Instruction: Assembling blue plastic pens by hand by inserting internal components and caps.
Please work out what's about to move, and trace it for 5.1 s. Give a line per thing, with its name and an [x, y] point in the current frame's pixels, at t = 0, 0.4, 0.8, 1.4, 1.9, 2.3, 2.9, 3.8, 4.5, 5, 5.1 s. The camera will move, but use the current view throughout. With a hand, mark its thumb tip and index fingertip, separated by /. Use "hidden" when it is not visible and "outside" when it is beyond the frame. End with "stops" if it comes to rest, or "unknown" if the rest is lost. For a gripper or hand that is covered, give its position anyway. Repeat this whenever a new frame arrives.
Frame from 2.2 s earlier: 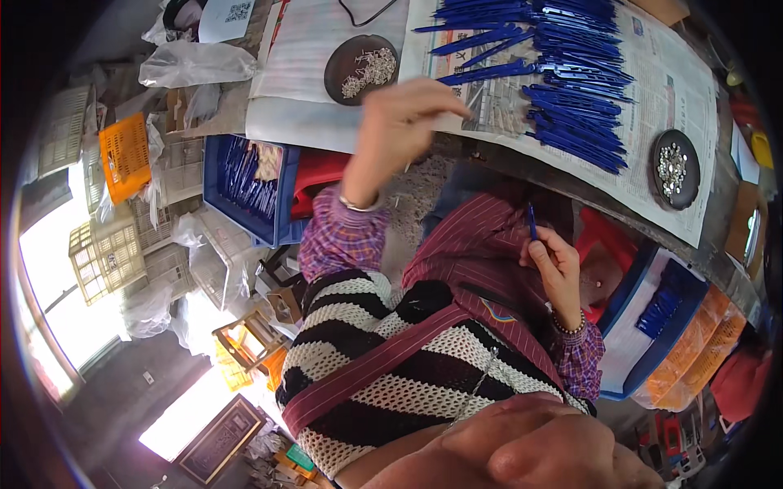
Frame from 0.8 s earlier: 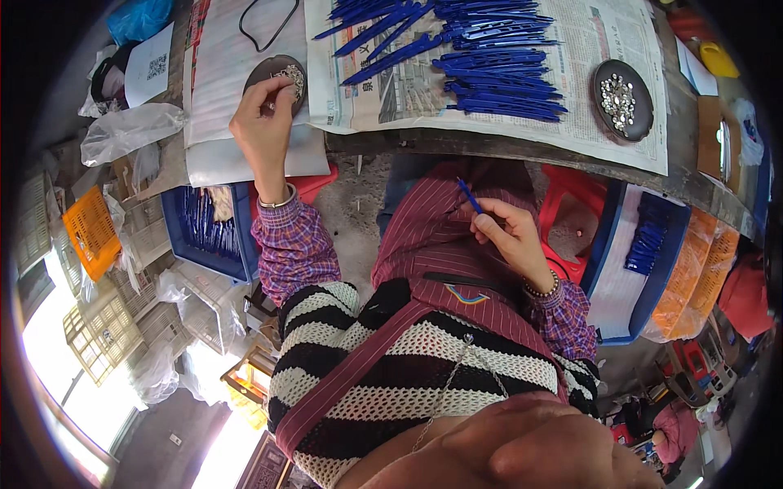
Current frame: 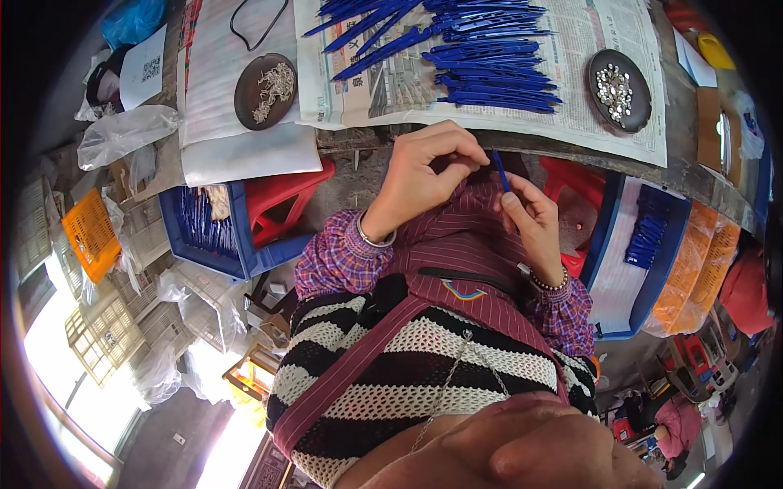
left hand: [469, 166]/[480, 160] [474, 164]/[483, 160] [482, 166]/[485, 159] [484, 174]/[485, 162] [488, 176]/[485, 163] [487, 177]/[484, 164] [485, 180]/[485, 167] stops

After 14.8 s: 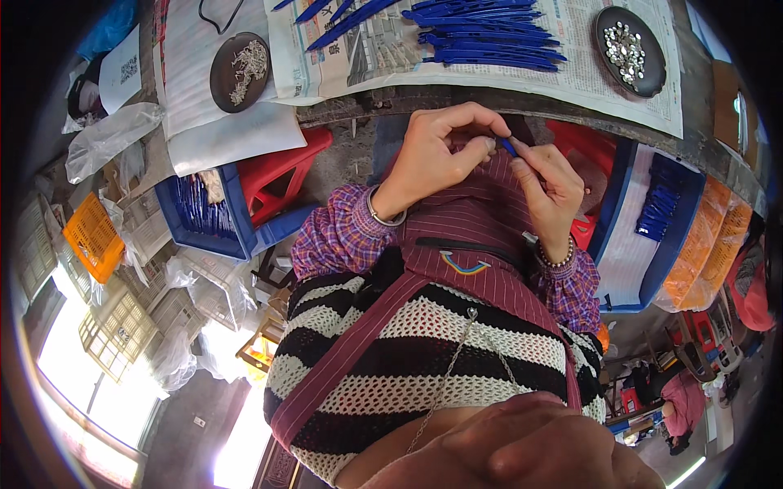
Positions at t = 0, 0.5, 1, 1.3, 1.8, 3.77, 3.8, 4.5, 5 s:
left hand: [487, 143]/[499, 128] [491, 141]/[498, 124] [487, 137]/[491, 118] [486, 137]/[488, 120] [492, 141]/[490, 113] [504, 144]/[511, 127] [504, 145]/[512, 127] [512, 151]/[521, 137] [503, 144]/[514, 129]
right hand: [518, 163]/[517, 143] [519, 160]/[519, 139] [519, 160]/[521, 142] [513, 163]/[515, 143] [511, 164]/[508, 146] [521, 148]/[519, 139] [521, 147]/[519, 138] [522, 149]/[525, 139] [522, 142]/[522, 130]

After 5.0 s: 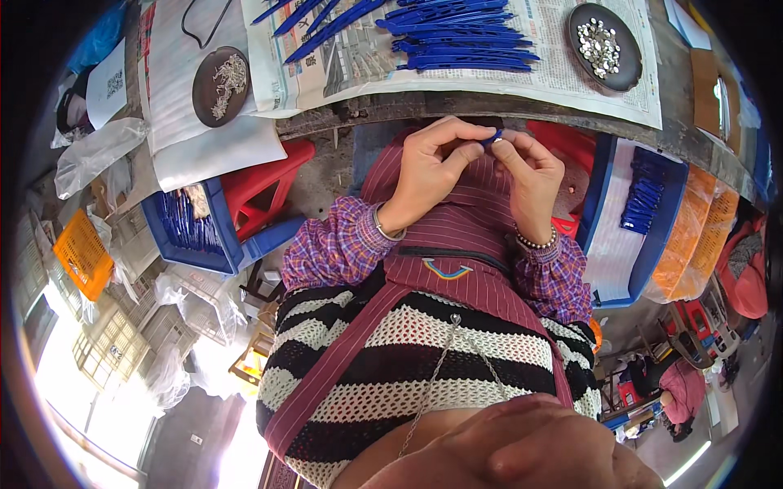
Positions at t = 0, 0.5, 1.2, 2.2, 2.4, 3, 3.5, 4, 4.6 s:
blue plastic pen: [489, 141] [489, 140] [490, 142] [492, 146] [489, 143] [467, 130] stops
right hand: [498, 144]/[498, 132] [503, 143]/[496, 132] [496, 148]/[492, 144] [515, 136]/[515, 123] [513, 136]/[515, 120] [504, 148]/[502, 140] [498, 142]/[494, 137] stops

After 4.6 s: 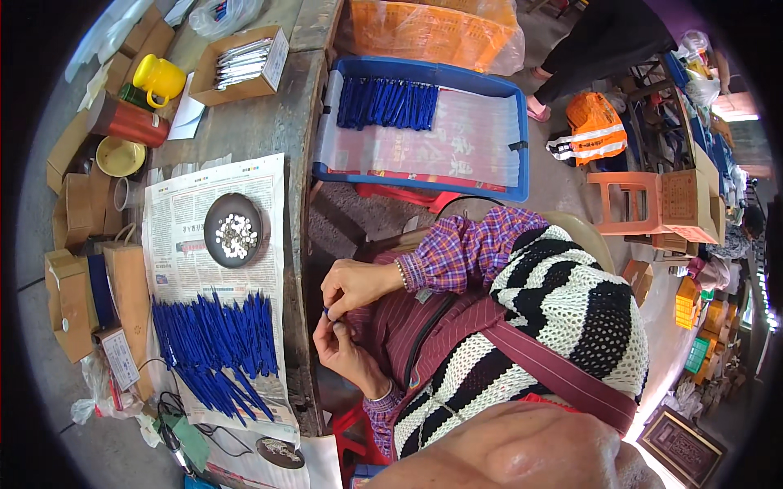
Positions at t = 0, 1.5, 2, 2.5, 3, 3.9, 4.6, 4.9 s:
blue plastic pen: [328, 315] [414, 142] [452, 102] [436, 109] hidden hidden hidden hidden
blue plastic pen: [254, 396] [254, 396] [254, 396] [254, 396] [254, 396] [254, 379] [309, 377] [334, 358]
left hand: [338, 321]/[329, 314] [324, 337]/[312, 331] [325, 336]/[313, 328] [324, 334]/[314, 329] [327, 330]/[318, 321] [272, 401]/[259, 398] [297, 408]/[282, 403] [319, 381]/[304, 374]
right hand: [332, 316]/[331, 306] [383, 119]/[380, 127] [438, 93]/[438, 83] [434, 94]/[432, 83] [413, 128]/[416, 131] [366, 247]/[357, 247] [327, 334]/[325, 335] [341, 348]/[340, 351]

